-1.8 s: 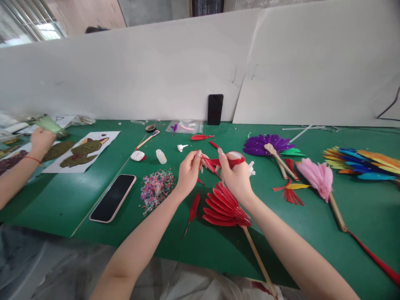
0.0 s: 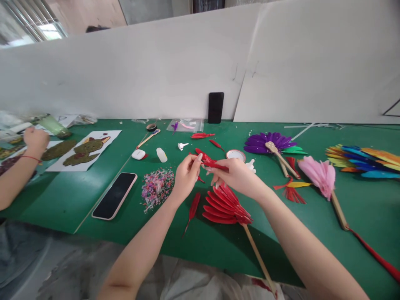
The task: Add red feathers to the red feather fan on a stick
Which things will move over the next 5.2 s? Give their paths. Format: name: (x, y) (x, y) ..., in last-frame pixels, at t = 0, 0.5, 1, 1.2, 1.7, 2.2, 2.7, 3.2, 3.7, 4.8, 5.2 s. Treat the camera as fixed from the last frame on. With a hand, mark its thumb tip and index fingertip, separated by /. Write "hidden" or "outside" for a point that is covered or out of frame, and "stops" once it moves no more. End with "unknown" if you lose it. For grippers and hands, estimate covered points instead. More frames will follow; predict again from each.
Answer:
left hand: (201, 157)/(200, 166) (201, 158)/(202, 165) (208, 163)/(201, 165) (200, 157)/(202, 165) (204, 160)/(202, 164) (205, 161)/(202, 164) (203, 161)/(202, 165) (200, 160)/(202, 165) (203, 162)/(203, 166) (200, 160)/(203, 168) (208, 165)/(208, 166)
right hand: (210, 169)/(212, 177) (212, 167)/(208, 172) (214, 167)/(213, 170) (214, 167)/(213, 171) (217, 166)/(213, 167) (218, 167)/(213, 167) (220, 169)/(216, 173) (218, 167)/(217, 171) (217, 168)/(218, 174) (215, 169)/(217, 174) (215, 169)/(219, 181)

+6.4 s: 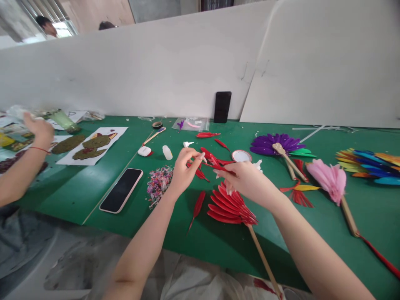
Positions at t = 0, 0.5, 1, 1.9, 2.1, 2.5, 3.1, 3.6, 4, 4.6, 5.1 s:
red feather: (219, 167) (224, 170) (218, 166) (254, 271) outside outside outside outside (263, 226) (223, 173) (228, 171)
red feather: (199, 205) (199, 205) (199, 205) (199, 205) (199, 205) (199, 205) (199, 205) (199, 205) (199, 205) (199, 205) (200, 193)
left hand: (204, 156)/(203, 159) (212, 168)/(211, 173) (200, 161)/(201, 161) (175, 200)/(180, 180) outside/(245, 270) outside outside (212, 294)/(221, 284) (160, 190)/(158, 204) (199, 211)/(192, 211) (200, 194)/(198, 194)
right hand: (215, 170)/(229, 187) (219, 173)/(228, 188) (211, 170)/(213, 185) (252, 264)/(232, 280) outside unknown

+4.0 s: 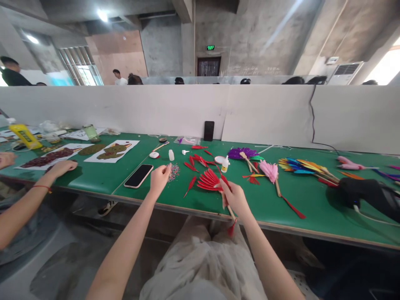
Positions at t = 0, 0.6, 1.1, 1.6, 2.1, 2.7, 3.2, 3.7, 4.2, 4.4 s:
red feather: (225, 181) (208, 165) (211, 163) (205, 161) (203, 161) (205, 161) (205, 161) (202, 157) stops
red feather: (192, 183) (192, 182) (193, 174) (196, 173) (198, 165) stops
left hand: (170, 167)/(168, 177) (192, 189)/(187, 191) (193, 179)/(191, 182) (198, 170)/(191, 170) (191, 165)/(195, 164) (191, 160)/(192, 159) (193, 165)/(195, 159) (202, 158)/(203, 158) (203, 156)/(201, 161) (204, 157)/(203, 162)
right hand: (220, 181)/(214, 189) (209, 167)/(209, 168) (216, 168)/(214, 171) (214, 157)/(211, 160) (208, 160)/(205, 162) (213, 158)/(209, 160) (212, 172)/(211, 169) (209, 164)/(206, 164) (204, 163)/(202, 166) (204, 166)/(203, 168)

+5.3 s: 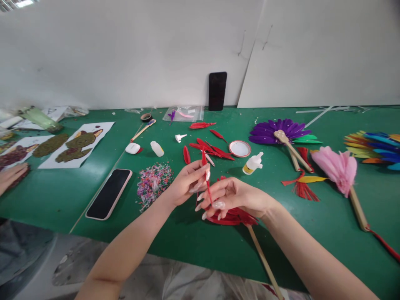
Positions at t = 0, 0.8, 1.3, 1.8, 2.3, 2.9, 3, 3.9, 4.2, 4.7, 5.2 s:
red feather: (205, 167) (205, 165) (202, 164) (200, 159) (182, 152) (191, 162) (192, 162) (192, 163) (188, 163) stops
left hand: (208, 167)/(206, 177) (208, 167)/(206, 177) (204, 163)/(203, 174) (205, 162)/(203, 173) (185, 150)/(187, 161) (204, 164)/(205, 165) (206, 165)/(208, 160) (206, 167)/(207, 162) (204, 168)/(205, 161) (205, 171)/(208, 161) (203, 167)/(203, 160)
right hand: (216, 206)/(205, 199) (208, 203)/(202, 198) (214, 213)/(201, 196) (207, 191)/(211, 205) (220, 170)/(218, 183) (213, 179)/(206, 194) (213, 179)/(206, 194) (211, 181)/(215, 198) (217, 175)/(219, 188) (212, 164)/(212, 174) (200, 185)/(204, 195)

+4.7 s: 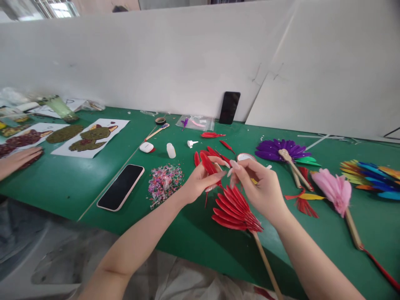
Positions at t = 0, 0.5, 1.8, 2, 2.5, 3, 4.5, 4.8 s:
red feather: (209, 166) (207, 164) (169, 142) (166, 142) (183, 152) (189, 154) (191, 158) (200, 150)
left hand: (224, 173)/(225, 165) (223, 170)/(221, 164) (183, 142)/(181, 139) (177, 142)/(175, 139) (194, 156)/(193, 154) (135, 188)/(121, 172) (199, 162)/(205, 161) (207, 156)/(213, 157)
right hand: (232, 167)/(230, 176) (218, 185)/(220, 195) (186, 165)/(189, 172) (171, 178)/(169, 167) (190, 161)/(185, 173) (189, 165)/(187, 170) (197, 185)/(192, 175) (204, 169)/(199, 170)

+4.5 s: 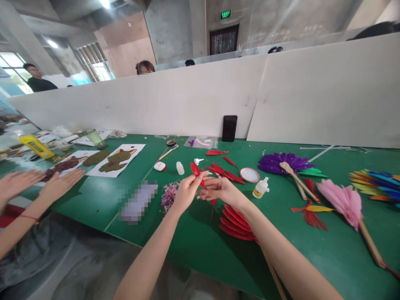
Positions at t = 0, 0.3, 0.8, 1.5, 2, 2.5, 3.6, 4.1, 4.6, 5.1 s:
red feather: (197, 172) (204, 166) (201, 170) (205, 174) (201, 173) (206, 167) (225, 157) (220, 170) (223, 172) (223, 172)
red feather: (206, 195) (206, 195) (206, 195) (206, 195) (206, 195) (206, 195) (206, 195) (212, 186) (210, 177) (211, 175)
left hand: (203, 176)/(209, 175) (210, 170)/(216, 171) (207, 173)/(213, 173) (210, 177)/(218, 176) (207, 174)/(215, 174) (210, 176)/(212, 176) (210, 178)/(202, 188) (214, 191)/(207, 196) (212, 188)/(206, 194) (209, 181)/(206, 190)
right hand: (203, 194)/(198, 187) (208, 181)/(204, 183) (208, 187)/(204, 186) (204, 190)/(214, 192) (201, 197)/(206, 199) (211, 184)/(211, 192) (228, 172)/(224, 173) (225, 179)/(221, 178) (234, 179)/(231, 171) (232, 174)/(230, 176)

